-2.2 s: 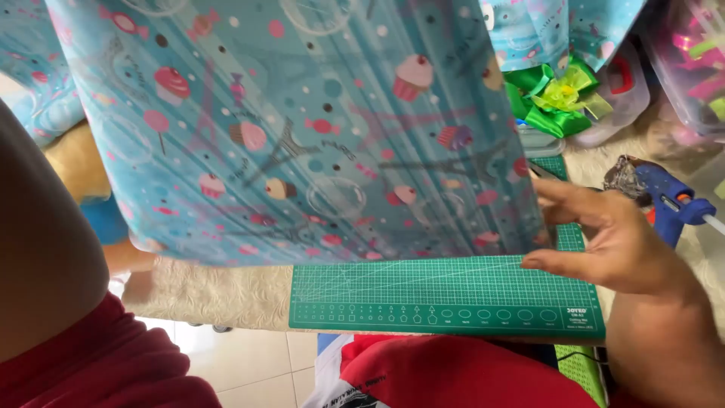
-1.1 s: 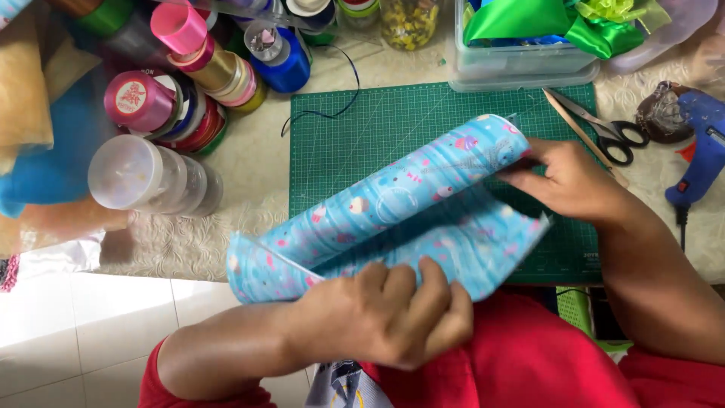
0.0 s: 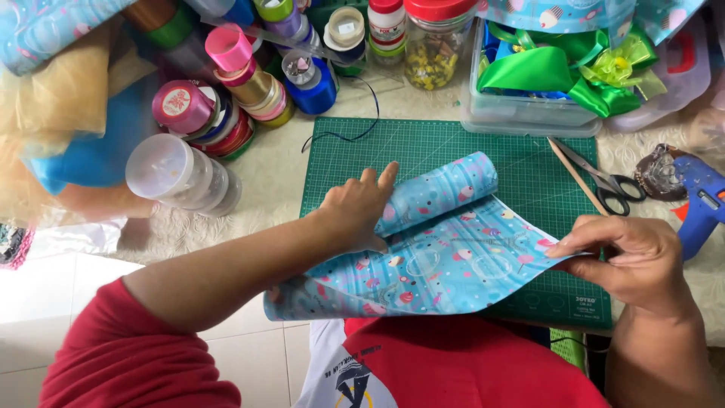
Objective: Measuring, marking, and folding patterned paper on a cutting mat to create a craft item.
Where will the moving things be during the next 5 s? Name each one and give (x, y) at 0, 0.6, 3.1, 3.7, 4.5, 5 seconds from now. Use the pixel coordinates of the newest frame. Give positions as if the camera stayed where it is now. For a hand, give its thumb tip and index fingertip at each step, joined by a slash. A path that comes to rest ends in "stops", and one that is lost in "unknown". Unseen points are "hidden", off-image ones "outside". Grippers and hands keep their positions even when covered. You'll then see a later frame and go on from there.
blue cupcake-patterned paper roll: (408, 238) (393, 219) (312, 276) (312, 276) (399, 267) (397, 261)
blue patterned paper sheet with white back: (436, 261) (423, 233) (522, 194) (438, 146) (78, 4) (87, 3)
left hand: (382, 257)/(393, 164) (349, 180)/(362, 140) (442, 248)/(442, 124) (356, 140)/(352, 41) (286, 76)/(245, 8) unknown
right hand: (558, 267)/(565, 243) (573, 241)/(585, 238) (635, 48)/(639, 39) (706, 140)/(662, 117) (510, 278)/(496, 227) (502, 242)/(483, 189)

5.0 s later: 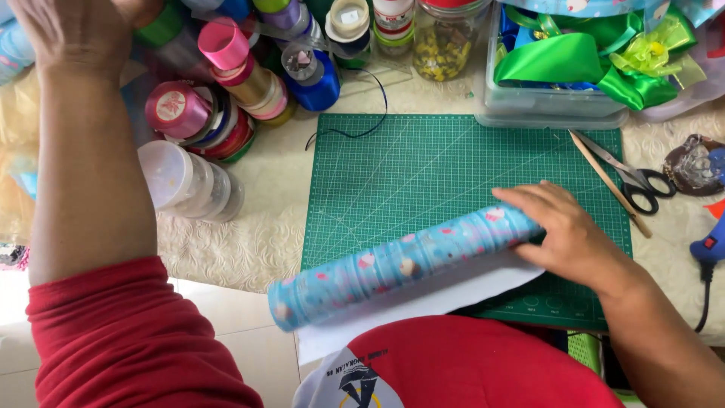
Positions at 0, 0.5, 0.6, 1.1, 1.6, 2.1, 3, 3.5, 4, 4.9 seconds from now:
blue cupcake-patterned paper roll: (408, 266) (374, 170) (377, 162) (358, 178) (383, 181) (364, 195) stops
wooden pencil: (609, 184) (609, 184) (609, 184) (609, 184) (609, 184) (597, 166) (370, 72) (341, 79) (555, 279) (601, 294)
clear plastic ruler: (300, 46) (300, 46) (300, 46) (300, 46) (300, 46) (300, 46) (303, 46) (268, 62) (519, 253) (570, 266)
right hand: (518, 246)/(498, 192) (474, 165)/(484, 100) (453, 163)/(458, 121) (425, 199)/(433, 209) (454, 217)/(452, 219) (588, 181)/(593, 167) (351, 74)/(350, 68) (335, 67)/(335, 83) (512, 282)/(531, 258) (555, 295)/(566, 254)

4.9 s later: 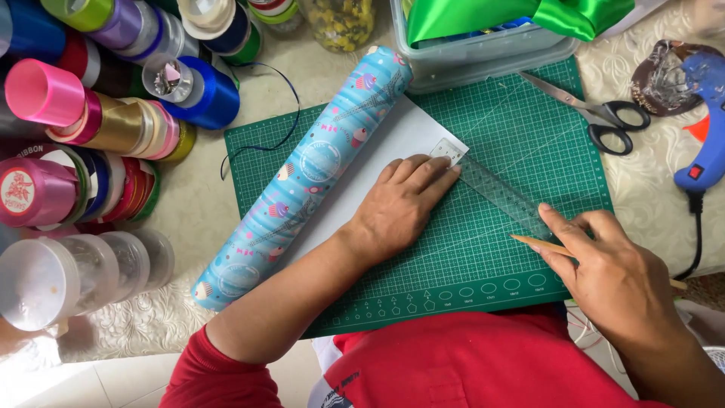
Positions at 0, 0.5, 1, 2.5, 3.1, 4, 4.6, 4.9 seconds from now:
wooden pencil: (589, 258) (586, 262) (585, 262) (555, 119) (558, 124) (554, 133) (545, 255) (537, 249)
clear plastic ruler: (549, 230) (550, 238) (549, 236) (552, 235) (552, 235) (552, 235) (551, 245) (545, 249)
left hand: (428, 207)/(457, 169) (442, 218)/(460, 178) (441, 217)/(461, 181) (446, 212)/(467, 177) (445, 213)/(467, 178) (445, 212)/(469, 176) (366, 244)/(383, 221) (326, 297)/(335, 248)
right hand: (541, 257)/(544, 211) (540, 252)/(552, 225) (543, 253)/(553, 228) (481, 123)/(479, 119) (488, 135)/(491, 134) (482, 135)/(488, 136) (519, 232)/(526, 213) (510, 230)/(521, 213)

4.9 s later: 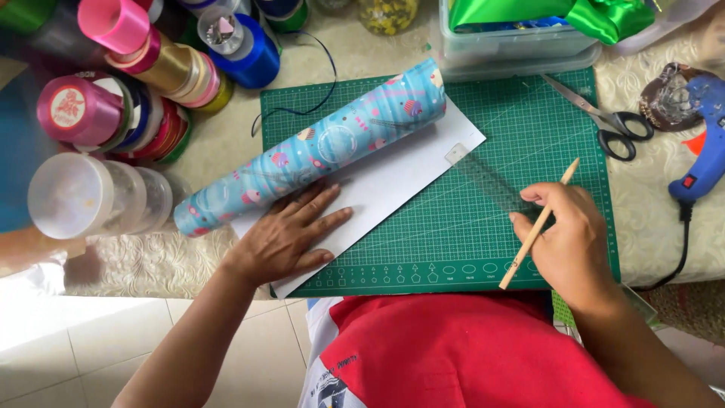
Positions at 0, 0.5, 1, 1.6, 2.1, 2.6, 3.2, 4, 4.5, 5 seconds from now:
blue cupcake-patterned paper roll: (328, 164) (327, 159) (333, 150) (338, 145) stops
wooden pencil: (539, 223) (497, 244) (495, 226) (477, 233) (491, 241) (494, 241) (494, 241) (491, 239) (483, 115) (455, 133)
clear plastic ruler: (544, 232) (507, 247) (495, 236) (481, 231) (486, 228) stops
left hand: (333, 255)/(349, 211) (353, 260)/(355, 203) (360, 227)/(353, 224) (380, 214)/(383, 186) (378, 218)/(387, 197) stops
right hand: (513, 214)/(525, 197) (470, 245)/(480, 226) (474, 218)/(477, 210) (460, 210)/(459, 214) (464, 233)/(474, 219) (466, 231)/(477, 222) (465, 231)/(477, 222) (470, 234)/(476, 221) (422, 145)/(414, 147) (399, 161)/(396, 161)

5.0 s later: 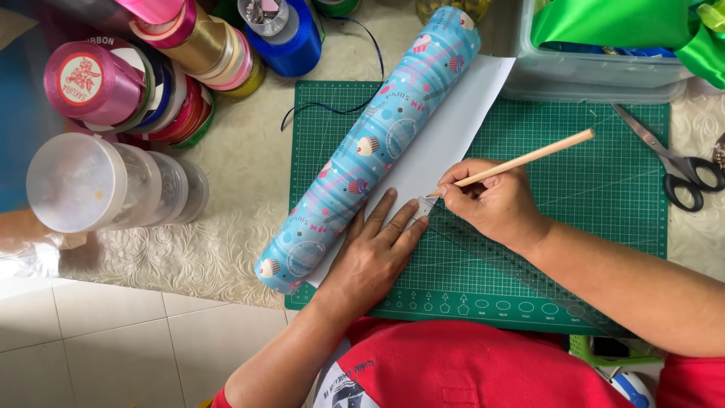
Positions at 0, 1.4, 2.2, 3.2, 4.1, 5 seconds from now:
blue cupcake-patterned paper roll: (382, 156) (382, 156) (365, 174) (376, 215) (393, 205) (393, 205)
wooden pencil: (512, 164) (513, 219) (559, 291) (478, 269) (506, 289) (513, 287)
clear plastic ruler: (535, 266) (535, 266) (520, 271) (440, 178) (449, 172) (449, 168)
left hand: (412, 245)/(427, 219) (410, 246)/(427, 220) (342, 192)/(359, 107) (350, 246)/(303, 172) (448, 203)/(432, 82) (451, 201)/(432, 77)
right hand: (444, 185)/(440, 184) (480, 186)/(459, 180) (532, 291)/(548, 271) (462, 267)/(457, 245) (474, 304)/(487, 266) (482, 293)/(491, 265)

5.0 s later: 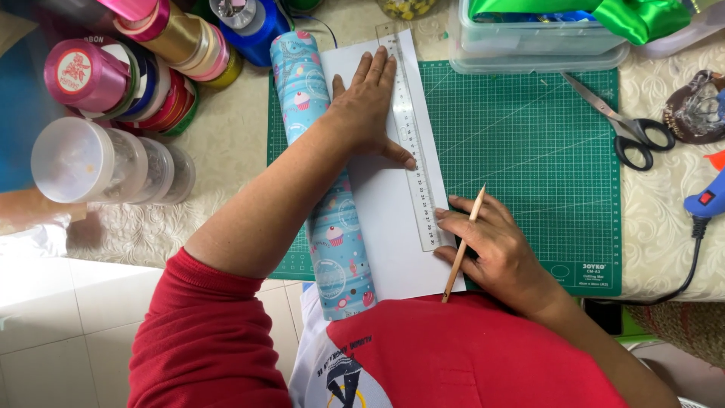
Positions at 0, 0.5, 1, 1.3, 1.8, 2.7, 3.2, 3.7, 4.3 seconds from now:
wooden pencil: (463, 244) (464, 242) (463, 243) (462, 242) (506, 68) (438, 42) (440, 88) (470, 161) (476, 199)
right hand: (438, 252)/(441, 223) (437, 251)/(441, 224) (436, 251)/(439, 224) (438, 247)/(439, 223) (452, 65)/(449, 70) (412, 34)/(406, 35) (412, 78)/(409, 78) (436, 148)/(430, 146) (456, 190)/(442, 172)

